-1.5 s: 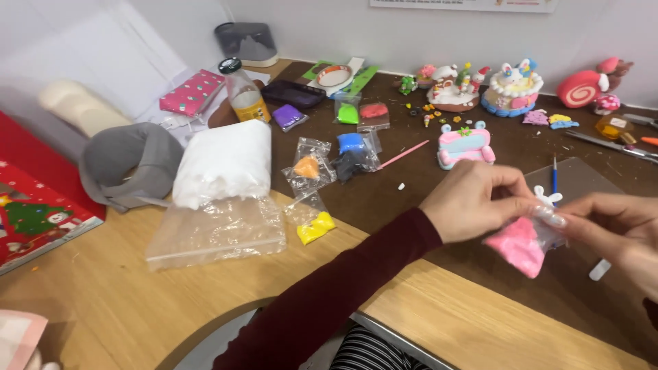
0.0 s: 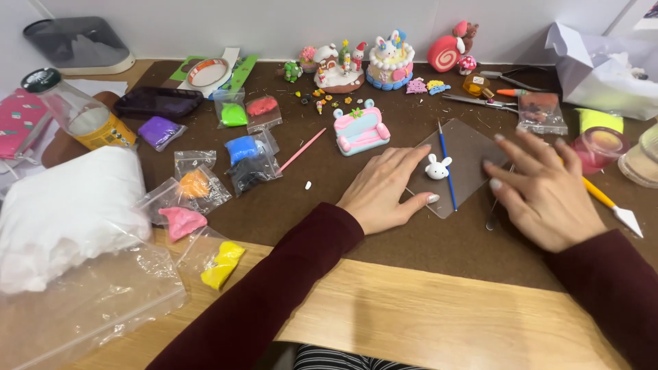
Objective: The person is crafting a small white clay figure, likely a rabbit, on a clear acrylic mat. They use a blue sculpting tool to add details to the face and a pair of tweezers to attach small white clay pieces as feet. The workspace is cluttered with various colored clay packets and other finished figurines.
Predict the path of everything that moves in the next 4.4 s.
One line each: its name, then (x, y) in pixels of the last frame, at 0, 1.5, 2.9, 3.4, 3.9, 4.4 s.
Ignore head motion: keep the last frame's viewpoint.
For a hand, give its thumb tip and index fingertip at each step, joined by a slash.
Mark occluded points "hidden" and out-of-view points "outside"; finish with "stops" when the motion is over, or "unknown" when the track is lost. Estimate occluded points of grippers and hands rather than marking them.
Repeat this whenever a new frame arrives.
left hand: (431, 196)/(430, 150) (436, 196)/(429, 155) (436, 176)/(431, 143) (458, 173)/(466, 183) stops
right hand: (494, 188)/(479, 167) (489, 187)/(474, 166) (506, 171)/(499, 155) (481, 174)/(478, 172) (472, 180)/(471, 180) (469, 181)/(470, 181)

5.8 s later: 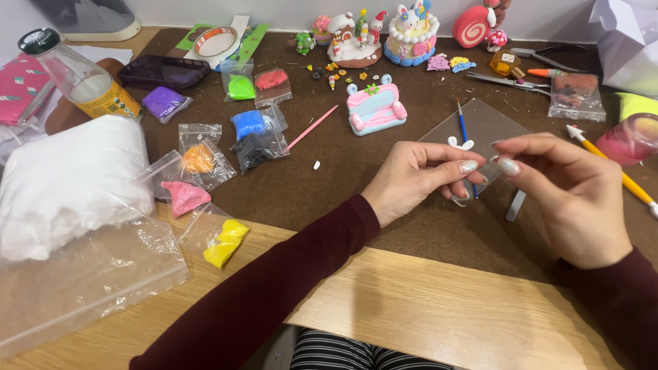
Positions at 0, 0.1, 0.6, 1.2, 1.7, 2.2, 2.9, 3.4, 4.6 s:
left hand: (472, 165)/(485, 162) (472, 167)/(487, 163) (473, 170)/(489, 169) (471, 171)/(488, 172) (473, 173)/(482, 175) (475, 171)/(485, 172) (448, 141)/(450, 150) (443, 138)/(437, 142) (417, 160)/(426, 157)
right hand: (506, 168)/(504, 147) (501, 167)/(501, 149) (499, 166)/(497, 158) (488, 174)/(482, 158) (489, 175)/(484, 169) (510, 163)/(509, 149) (513, 171)/(504, 147) (502, 182)/(489, 158) (507, 184)/(491, 154)

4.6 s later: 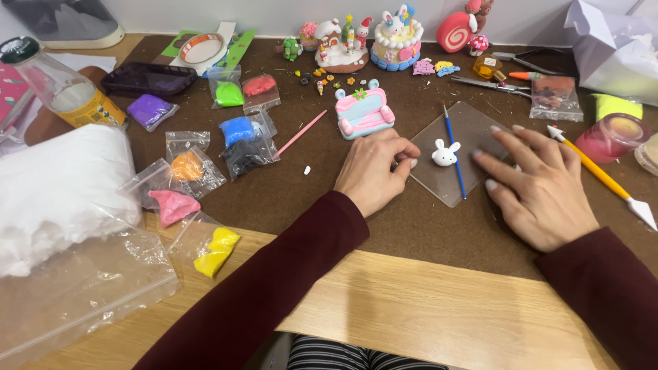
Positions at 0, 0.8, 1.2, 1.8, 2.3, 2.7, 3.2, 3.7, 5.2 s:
white clay rabbit head: (444, 155) (444, 155) (444, 155) (438, 135) (454, 141) (455, 142) (453, 143) stops
metal tweezers: (508, 190) (508, 190) (507, 183) (595, 99) (580, 131) (566, 139) (572, 140) (530, 179) (533, 162)
left hand: (408, 160)/(416, 157) (424, 151)/(426, 138) (441, 157)/(452, 119) (437, 150)/(442, 117) (445, 157)/(446, 133) (446, 158)/(447, 135) (448, 161)/(448, 135) stops
right hand: (495, 182)/(478, 154) (536, 162)/(520, 136) (535, 179)/(521, 167) (561, 137)/(569, 130) (527, 139)/(532, 137) (523, 145)/(529, 143) (531, 142)/(537, 139) (498, 175)/(503, 171) (534, 164)/(517, 144)

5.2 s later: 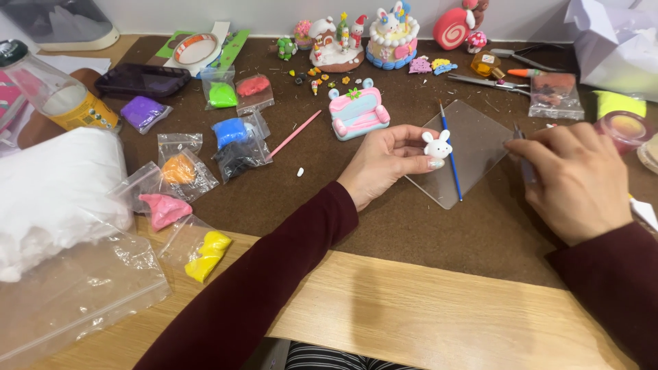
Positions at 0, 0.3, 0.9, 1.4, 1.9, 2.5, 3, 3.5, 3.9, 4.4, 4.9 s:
thin blue brush tool: (450, 153) (450, 153) (474, 155) (533, 147) (531, 148) (528, 146) (528, 146) (535, 145) (528, 147) stops
metal tweezers: (525, 162) (515, 160) hidden hidden (518, 135) stops
right hand: (529, 164)/(512, 143) (534, 189)/(510, 149) (479, 178)/(507, 185) (479, 148)/(485, 159) (468, 151)/(473, 159) (469, 153)/(477, 163) (468, 154)/(475, 164) (475, 148)/(485, 162) (467, 152)/(475, 162) stops

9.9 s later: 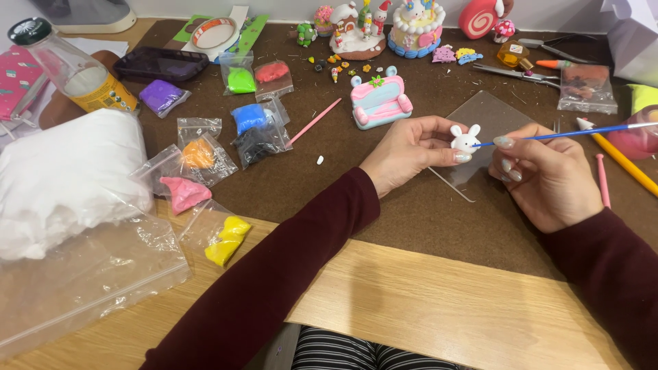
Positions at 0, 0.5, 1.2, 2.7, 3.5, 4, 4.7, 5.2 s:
white clay rabbit head: (465, 142) (465, 142) (466, 140) (465, 116) (462, 115) (460, 120) (461, 117) (462, 123)
thin blue brush tool: (562, 135) (614, 106) (553, 141) stops
metal tweezers: (557, 125) (557, 125) (562, 148) (508, 141) (521, 136) (494, 163) (497, 154) (493, 156)
left hand: (467, 159)/(471, 131) (466, 159)/(467, 134) (468, 160)/(466, 133) (466, 136)/(466, 107) (466, 135)/(460, 105) (470, 142)/(466, 100) (467, 134)/(473, 90) (471, 141)/(478, 107)
right hand: (502, 144)/(512, 153) (553, 120)/(560, 133) (565, 137)/(583, 155) (513, 150)/(507, 137) (521, 144)/(517, 125) (490, 164)/(485, 152) stops

